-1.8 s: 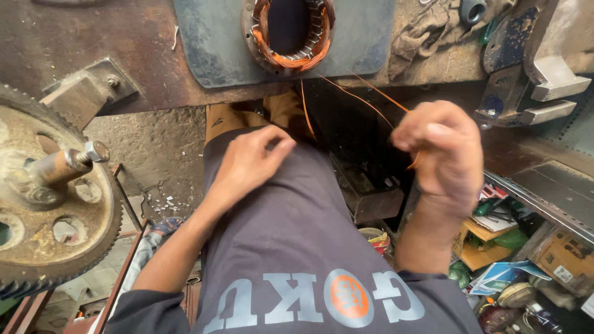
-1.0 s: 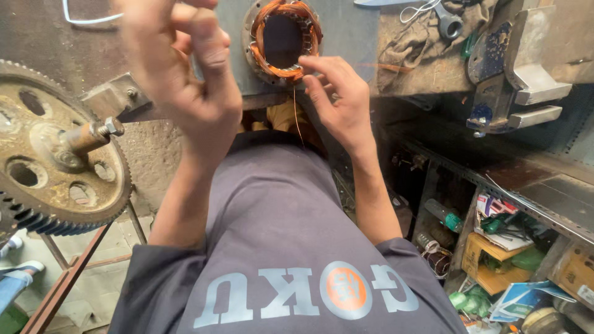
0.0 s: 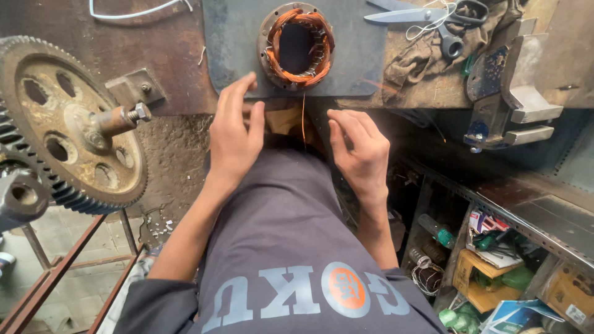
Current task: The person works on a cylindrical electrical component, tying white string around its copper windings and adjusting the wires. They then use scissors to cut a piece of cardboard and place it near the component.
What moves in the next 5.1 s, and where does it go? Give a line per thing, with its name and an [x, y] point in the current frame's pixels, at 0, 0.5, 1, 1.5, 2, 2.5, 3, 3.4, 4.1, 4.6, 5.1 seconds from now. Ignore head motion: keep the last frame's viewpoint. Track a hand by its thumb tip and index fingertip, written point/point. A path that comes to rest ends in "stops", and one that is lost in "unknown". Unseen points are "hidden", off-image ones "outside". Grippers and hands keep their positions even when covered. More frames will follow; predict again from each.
motor stator with copper windings: [297, 48] [297, 43] [298, 47] [295, 48] [296, 46] [303, 36] [303, 36] [303, 36] [300, 42] [302, 36] [303, 37]
left hand: [262, 105]/[257, 78] [261, 87]/[266, 57] [256, 82]/[251, 58] [252, 73]/[252, 59] [275, 174]/[285, 159] [311, 124]/[314, 111] [334, 37]/[329, 33] outside [288, 90]/[295, 77] [313, 73]/[302, 67] outside
right hand: [331, 121]/[330, 111] [268, 73]/[283, 60] [278, 90]/[289, 66] [314, 72]/[305, 88] [317, 65]/[304, 68] [347, 44]/[348, 27] outside [369, 34]/[357, 21] [343, 70]/[325, 60] [337, 56]/[320, 46] [281, 1]/outside

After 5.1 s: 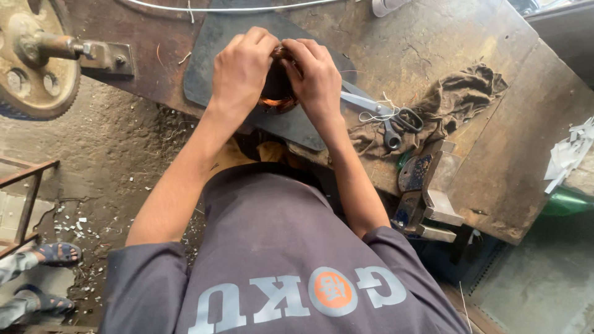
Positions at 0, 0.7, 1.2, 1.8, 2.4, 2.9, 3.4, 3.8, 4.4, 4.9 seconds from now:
motor stator with copper windings: [278, 79] [281, 82] [283, 83] [282, 91] [274, 88] [276, 94] [278, 97] [280, 95] [279, 85] [276, 81]
left hand: [281, 36]/[286, 23] [279, 41]/[282, 29] [274, 55]/[273, 24] [276, 56]/[276, 51] [242, 106]/[230, 89] [269, 74]/[272, 45] [280, 62]/[283, 48] [276, 61]/[279, 45] [270, 51]/[260, 38] [265, 42]/[256, 29]
right hand: [272, 47]/[276, 19] [275, 43]/[273, 24] [287, 68]/[299, 53] [274, 58]/[264, 43] [272, 62]/[270, 27] [286, 84]/[297, 69] [280, 65]/[276, 47] [276, 62]/[273, 46] [263, 62]/[247, 24] [252, 46]/[239, 28]

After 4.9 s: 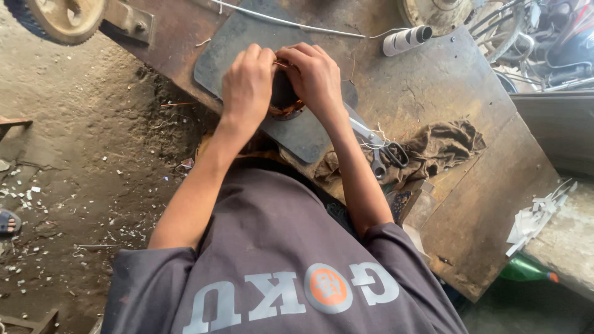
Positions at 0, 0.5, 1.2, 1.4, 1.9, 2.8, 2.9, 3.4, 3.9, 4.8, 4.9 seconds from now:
large metal scissors: [373, 140] [373, 140] hidden hidden hidden hidden hidden hidden hidden [418, 190] [404, 212]
tan glossy cardboard sheet: hidden hidden [236, 61] [236, 61] [206, 104] [321, 175] [327, 179] [444, 145] [387, 143] [436, 184] [442, 189]
left hand: [282, 49]/[277, 35] [205, 188]/[191, 176] [258, 208]/[258, 205] [263, 206]/[262, 206] [222, 192]/[216, 189] [257, 203]/[264, 168] [270, 250]/[305, 199] [338, 118]/[345, 108] [384, 100]/[412, 86] unknown

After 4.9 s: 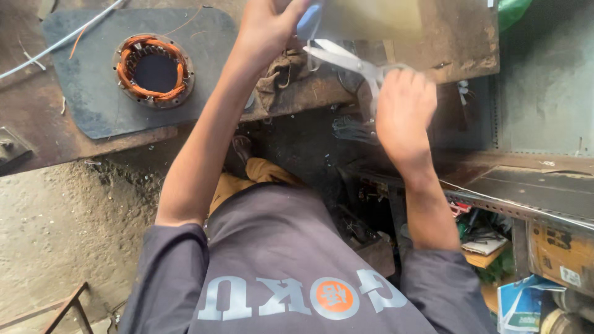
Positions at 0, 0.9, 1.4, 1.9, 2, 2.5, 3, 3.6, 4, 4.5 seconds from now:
large metal scissors: [362, 68] [313, 179] [299, 180] [303, 181] [304, 182] [302, 186] [306, 183] [308, 183] [308, 180] [310, 187]
tan glossy cardboard sheet: [371, 17] [321, 69] [332, 73] [331, 73] [331, 73] [332, 77] [324, 75] [321, 72] [321, 77] [307, 76]
narrow cardboard strip: hidden hidden hidden hidden hidden [279, 125] [276, 129] [276, 132] [281, 139] [276, 141]
left hand: outside [270, 112]/[262, 87] [278, 119]/[268, 95] [279, 122]/[269, 97] [280, 123]/[270, 97] [280, 130]/[270, 106] [272, 123]/[259, 101] [274, 128]/[262, 105] [281, 141]/[269, 118] [263, 125]/[250, 104]
right hand: [383, 90]/[390, 82] [320, 224]/[309, 216] [296, 222]/[295, 213] [299, 223]/[298, 213] [299, 224]/[298, 214] [297, 228]/[299, 220] [309, 228]/[310, 221] [311, 225]/[312, 219] [311, 222]/[314, 217] [312, 229]/[312, 222]

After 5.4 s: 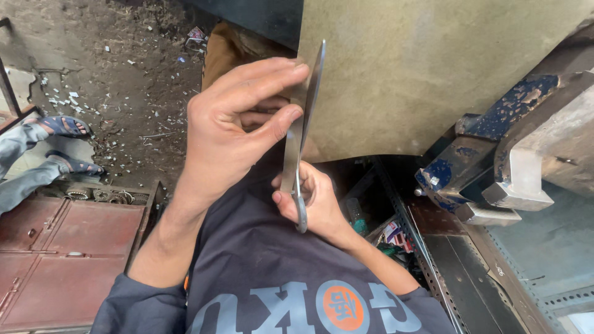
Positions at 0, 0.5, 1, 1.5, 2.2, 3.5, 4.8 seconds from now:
large metal scissors: [303, 139] [306, 122] [302, 100] [303, 84] [308, 59] [318, 16] outside
tan glossy cardboard sheet: [408, 70] [412, 68] [416, 69] [421, 66] [434, 57] [461, 17] outside
narrow cardboard strip: [294, 135] [300, 108] [296, 105] [298, 112] [305, 110] [312, 80] hidden
left hand: [297, 111]/[300, 67] [303, 58]/[299, 14] [295, 76]/[292, 37] [294, 65]/[288, 18] [305, 46]/outside outside [310, 23]/outside
right hand: [275, 196]/[279, 183] [274, 188]/[278, 180] [274, 184]/[278, 173] [276, 182]/[276, 162] [272, 161]/[277, 150] [278, 117]/[282, 101] [486, 49]/[527, 40]

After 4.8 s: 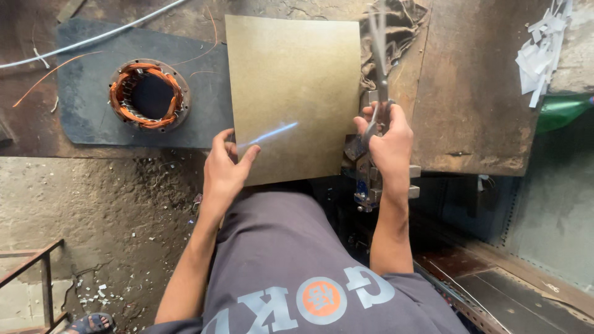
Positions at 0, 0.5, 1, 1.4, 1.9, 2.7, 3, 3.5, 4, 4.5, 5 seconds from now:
large metal scissors: [381, 74] [474, 104] [472, 109] [453, 98] [224, 162] [360, 160] [363, 154] [264, 178] [219, 172] [247, 195] [254, 203]
tan glossy cardboard sheet: [293, 97] [314, 81] [347, 56] [308, 111] [164, 266] [164, 33] [158, 31] hidden hidden hidden hidden
narrow cardboard strip: hidden hidden hidden hidden outside hidden hidden [178, 211] [191, 240] [174, 176] [175, 183]
right hand: [358, 121]/[375, 108] [413, 100]/[426, 97] [409, 108]/[424, 106] [399, 141]/[386, 120] [237, 199]/[239, 179] [361, 169]/[359, 152] [361, 170]/[364, 157] [277, 227]/[285, 214] [210, 232]/[213, 214] [258, 251]/[263, 241] [267, 250]/[269, 242]

